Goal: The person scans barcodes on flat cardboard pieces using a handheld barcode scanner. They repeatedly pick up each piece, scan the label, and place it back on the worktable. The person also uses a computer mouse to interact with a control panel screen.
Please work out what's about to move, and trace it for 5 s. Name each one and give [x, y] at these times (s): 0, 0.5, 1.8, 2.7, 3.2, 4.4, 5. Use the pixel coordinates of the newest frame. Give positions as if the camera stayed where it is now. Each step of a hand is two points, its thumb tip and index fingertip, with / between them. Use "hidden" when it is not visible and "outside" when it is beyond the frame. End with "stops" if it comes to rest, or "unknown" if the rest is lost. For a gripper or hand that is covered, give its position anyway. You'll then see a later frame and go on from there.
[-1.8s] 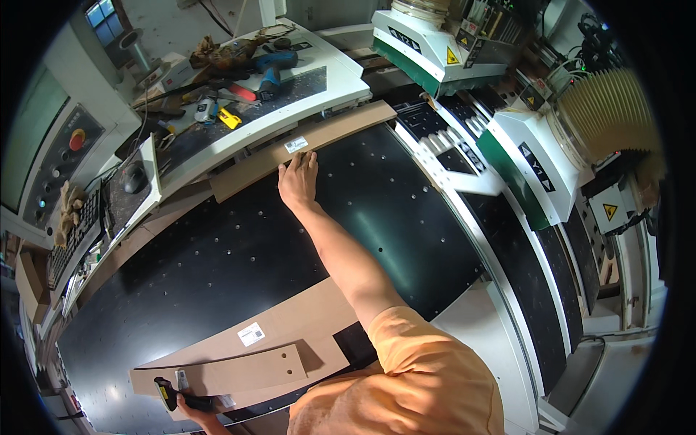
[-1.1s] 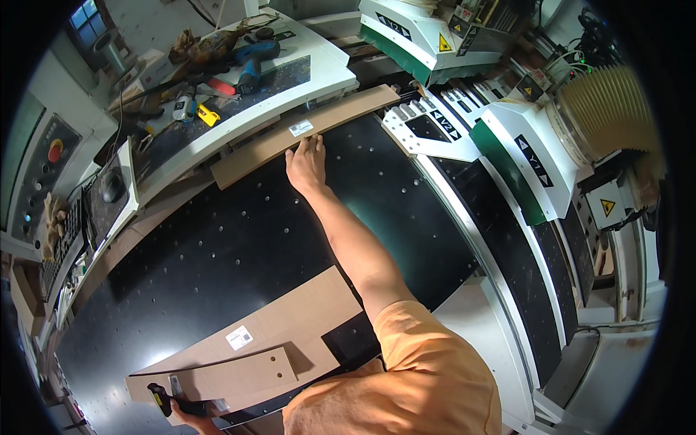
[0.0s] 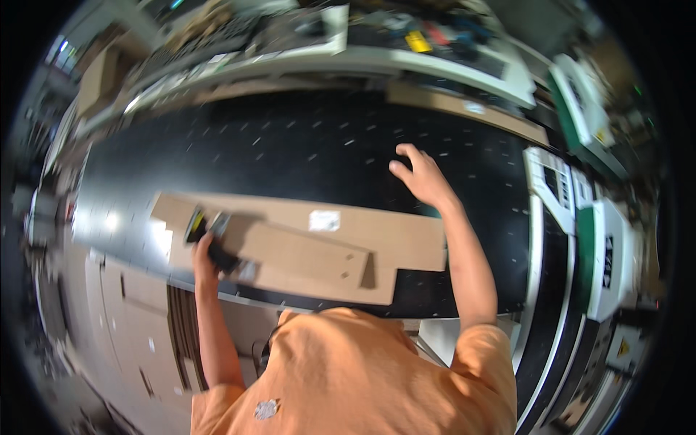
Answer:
black handheld barcode scanner: [204, 236] [188, 277] [205, 290] [214, 305] [233, 298] [241, 286] [229, 273]
labeled brown board with two holes: [283, 250] [252, 240] [262, 233] [255, 297] [271, 294] [288, 276] [288, 276]
left hand: [205, 233]/[213, 238] [201, 287]/[203, 279] [208, 286]/[221, 288] [220, 305]/[226, 303] [239, 305]/[241, 295] [248, 290]/[252, 289] [233, 270]/[242, 267]
right hand: [395, 168]/[402, 151] [314, 281]/[313, 240] [322, 276]/[321, 238] [302, 327]/[297, 289] [324, 327]/[320, 306] [409, 314]/[417, 305] [422, 303]/[431, 299]

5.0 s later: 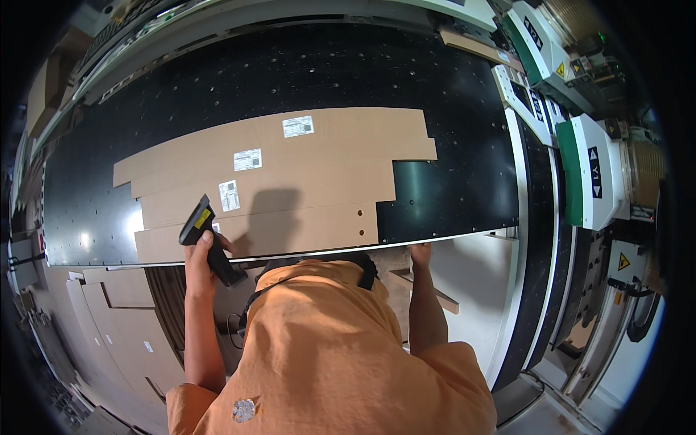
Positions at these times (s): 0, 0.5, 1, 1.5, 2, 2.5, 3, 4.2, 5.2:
black handheld barcode scanner: [203, 234] [240, 111] [285, 102] [288, 101] [294, 102] [284, 100] [278, 99] [287, 100] [276, 99]
yellow air blow gun: hidden [468, 263] [362, 346] [456, 284] [375, 328] [440, 264] [479, 322] [398, 251] [479, 264]
left hand: [207, 228]/[216, 224] [247, 108]/[256, 120] [290, 107]/[292, 112] [293, 110]/[292, 115] [300, 110]/[298, 119] [288, 106]/[290, 110] [285, 107]/[290, 108] [295, 113]/[293, 112] [285, 107]/[289, 109]
right hand: [410, 236]/[418, 231] [463, 267]/[461, 262] [368, 362]/[360, 349] [451, 299]/[432, 301] [384, 336]/[371, 335] [441, 276]/[422, 273] [482, 322]/[468, 311] [409, 260]/[392, 279] [486, 271]/[466, 261]

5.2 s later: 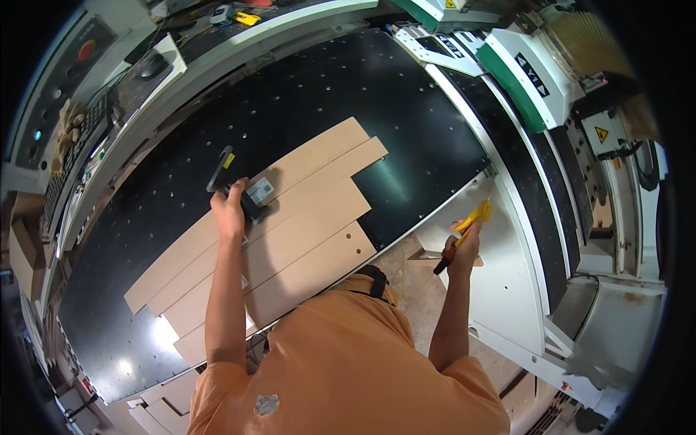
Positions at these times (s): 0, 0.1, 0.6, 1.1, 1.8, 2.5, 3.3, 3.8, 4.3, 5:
black handheld barcode scanner: [227, 177] [229, 177] [231, 175] [228, 179] [220, 178] [227, 177] [229, 175] [228, 176] [210, 203] [236, 230]
yellow air blow gun: [473, 219] [442, 214] [377, 268] [453, 201] [513, 253] [478, 213] [461, 181] [466, 212] hidden hidden
short labeled brown board with holes: hidden hidden hidden hidden hidden hidden hidden [418, 15] [418, 15] [276, 58]
left hand: [239, 181]/[243, 179] [241, 181]/[244, 180] [241, 182]/[244, 182] [238, 184]/[242, 181] [233, 182]/[239, 180] [238, 184]/[242, 181] [241, 182]/[245, 180] [239, 183]/[242, 180] [221, 203]/[226, 203] [251, 229]/[256, 230]
right hand: [482, 221]/[461, 222] [451, 221]/[429, 231] [389, 274]/[389, 286] [453, 209]/[438, 218] [515, 249]/[497, 244] [471, 222]/[468, 229] [455, 186]/[449, 192] [466, 207]/[455, 205] [474, 189]/[478, 189] [284, 88]/[279, 82]

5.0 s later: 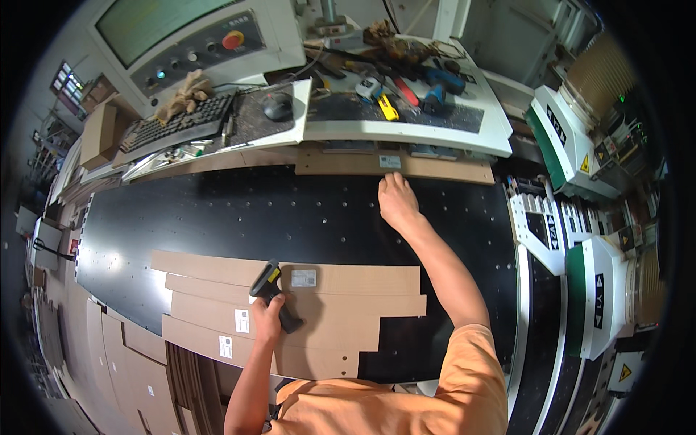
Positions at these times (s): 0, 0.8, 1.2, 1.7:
black handheld barcode scanner: [270, 287] [273, 282] [251, 314] [227, 326]
short labeled brown board with holes: [394, 164] [377, 231] [296, 316] [290, 335]
long labeled brown board: [291, 276] [291, 276] [291, 276] [340, 210]
left hand: [281, 296]/[285, 297] [287, 289]/[287, 287] [264, 321]/[263, 310] [236, 332]/[236, 329]
right hand: [386, 194]/[386, 185] [366, 250]/[368, 220] [293, 310]/[289, 278] [377, 219]/[381, 195]

